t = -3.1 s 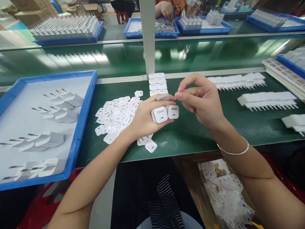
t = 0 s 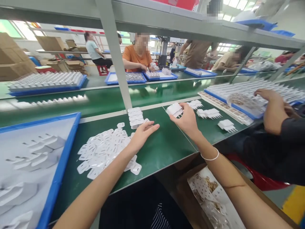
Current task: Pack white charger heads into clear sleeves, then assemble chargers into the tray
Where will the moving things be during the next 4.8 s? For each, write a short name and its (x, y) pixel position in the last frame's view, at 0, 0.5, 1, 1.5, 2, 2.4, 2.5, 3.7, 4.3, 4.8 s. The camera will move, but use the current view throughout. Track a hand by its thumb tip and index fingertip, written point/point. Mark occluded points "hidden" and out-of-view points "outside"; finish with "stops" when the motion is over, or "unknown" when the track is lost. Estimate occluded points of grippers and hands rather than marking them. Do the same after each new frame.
pair of white charger heads: (174, 110) (123, 122) (143, 132) (136, 125) (140, 127) (141, 128) (140, 128) (142, 133) (142, 130) (141, 130)
white printed faceplate label: hidden hidden (139, 121) (146, 115) (144, 124) (145, 125) (145, 125) (148, 132) (148, 129) (147, 129)
white printed faceplate label: hidden hidden hidden hidden hidden hidden hidden (142, 120) (148, 114) (151, 111)
left hand: (158, 125)/(156, 122) (135, 120)/(133, 114) (150, 138)/(150, 128) (144, 130)/(142, 119) (147, 131)/(148, 120) (148, 131)/(148, 121) (148, 131)/(148, 120) (150, 137)/(152, 128) (149, 137)/(150, 125) (150, 137)/(151, 123)
right hand: (171, 116)/(179, 108) (133, 134)/(133, 117) (140, 121)/(142, 120) (144, 114)/(144, 113) (144, 124)/(143, 121) (144, 125)/(143, 123) (143, 125)/(143, 122) (144, 121)/(145, 117) (147, 115)/(148, 114) (150, 111)/(152, 109)

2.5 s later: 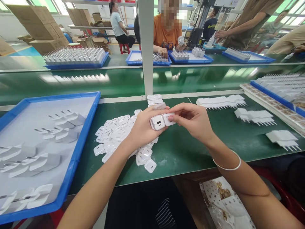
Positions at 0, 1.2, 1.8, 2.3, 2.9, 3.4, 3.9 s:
pair of white charger heads: (163, 121) (165, 128) (164, 124) stops
white printed faceplate label: (169, 119) (173, 128) (172, 123) (171, 124) hidden hidden hidden
white printed faceplate label: hidden (167, 111) (175, 104) (182, 101) (163, 124) stops
left hand: (171, 126)/(174, 113) (174, 135)/(178, 125) (172, 135)/(176, 119) (174, 135)/(178, 118) (168, 126)/(172, 123) (165, 126)/(170, 125) (165, 126)/(169, 127)
right hand: (168, 118)/(168, 115) (171, 114)/(171, 108) (175, 105)/(175, 104) (181, 101)/(182, 98) (165, 125)/(166, 119) (163, 126)/(164, 120) (162, 125)/(164, 120)

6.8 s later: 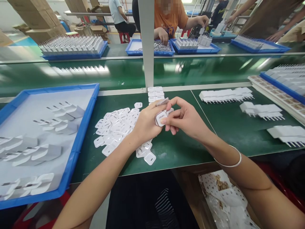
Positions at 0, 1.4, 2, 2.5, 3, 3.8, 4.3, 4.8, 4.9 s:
pair of white charger heads: (164, 117) (162, 117) (107, 97) hidden hidden hidden hidden hidden hidden
pair of white charger heads: (287, 134) (287, 134) (287, 134) (287, 134) (287, 134) (287, 134) (267, 133) (246, 130) (232, 130)
left hand: (165, 119)/(172, 111) (174, 121)/(175, 113) (101, 109)/(101, 110) unknown
right hand: (159, 121)/(169, 112) (164, 119)/(169, 114) (178, 113)/(178, 106) (162, 117)/(161, 113) (170, 103)/(169, 102) (272, 122)/(273, 116) (237, 119)/(248, 117) (199, 123)/(222, 108) (183, 123)/(207, 105)

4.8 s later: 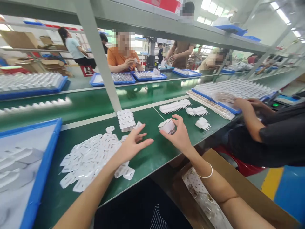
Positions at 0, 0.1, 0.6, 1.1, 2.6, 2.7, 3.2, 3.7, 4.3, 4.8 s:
pair of white charger heads: (167, 127) (148, 128) (100, 131) (128, 132) (120, 129) (120, 130) (118, 129) (119, 133) (120, 135) (123, 138)
white printed faceplate label: hidden hidden hidden (133, 121) (133, 128) (133, 128) (132, 127) (133, 131) (135, 133) hidden
white printed faceplate label: hidden hidden hidden hidden hidden hidden hidden (125, 122) (138, 119) (129, 138)
left hand: (152, 139)/(147, 126) (154, 140)/(147, 124) (131, 130)/(127, 122) (139, 140)/(140, 130) (130, 134)/(133, 122) (130, 135)/(134, 122) (134, 133)/(133, 124) (134, 139)/(135, 128) (134, 138)/(138, 130) (136, 139)/(139, 140)
right hand: (162, 131)/(172, 117) (149, 134)/(160, 118) (129, 125)/(127, 114) (134, 119)/(137, 119) (132, 129)/(133, 119) (132, 129)/(134, 119) (134, 124)/(137, 118) (133, 124)/(130, 123) (137, 119)/(137, 118) (129, 138)/(127, 137)

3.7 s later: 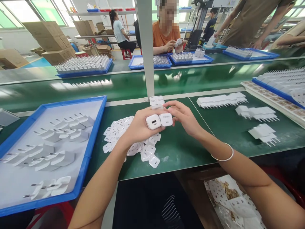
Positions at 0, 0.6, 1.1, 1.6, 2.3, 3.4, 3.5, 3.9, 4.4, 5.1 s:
pair of white charger heads: (160, 121) (161, 122) (161, 127) (162, 126) (165, 127) (88, 110) (85, 109) stops
pair of white charger heads: (263, 133) (263, 133) (263, 133) (263, 133) (263, 133) (263, 133) (263, 133) (263, 133) (245, 127) (211, 116)
white printed faceplate label: (166, 120) (166, 121) hidden hidden (171, 127) hidden hidden hidden hidden hidden
white printed faceplate label: (159, 107) (174, 107) (161, 127) (161, 126) (161, 127) hidden hidden hidden hidden hidden
left hand: (165, 128)/(170, 116) (164, 127)/(170, 119) (166, 128)/(170, 131) (165, 129)/(171, 128) (171, 132)/(178, 129) unknown
right hand: (167, 111)/(163, 109) (174, 106)/(172, 105) (162, 126)/(160, 124) (160, 127)/(161, 122) (165, 121)/(167, 114) (175, 102)/(174, 101) (176, 100)/(175, 100) (176, 101)/(175, 101) (239, 118)/(250, 110) (196, 125)/(212, 113)

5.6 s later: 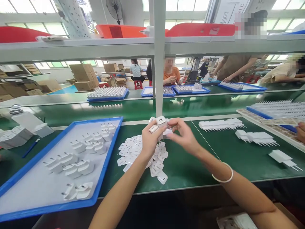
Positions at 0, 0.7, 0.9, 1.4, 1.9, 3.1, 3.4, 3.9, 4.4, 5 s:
pair of white charger heads: (158, 125) (170, 130) (176, 140) (171, 133) (172, 132) (175, 133) (176, 133) (176, 134) (176, 132) (175, 134)
white printed faceplate label: hidden hidden hidden (181, 125) (175, 131) (179, 133) (180, 133) (180, 134) (177, 132) (178, 134)
white printed faceplate label: hidden hidden hidden hidden hidden (178, 120) (180, 121) (180, 120) (176, 115) (183, 119)
left hand: (168, 127)/(165, 121) (176, 139)/(176, 125) (178, 147)/(184, 137) (175, 140)/(177, 128) (174, 139)/(178, 128) (180, 140)/(181, 127) (184, 140)/(184, 128) (186, 141)/(184, 126) (182, 141)/(179, 121) (182, 141)/(182, 125)
right hand: (168, 132)/(169, 125) (177, 123)/(176, 120) (173, 129)/(175, 129) (181, 122)/(180, 121) (175, 129)/(176, 127) (180, 130)/(179, 130) (179, 129)/(180, 129) (177, 132)/(180, 131) (177, 135)/(175, 126) (185, 120)/(185, 120)

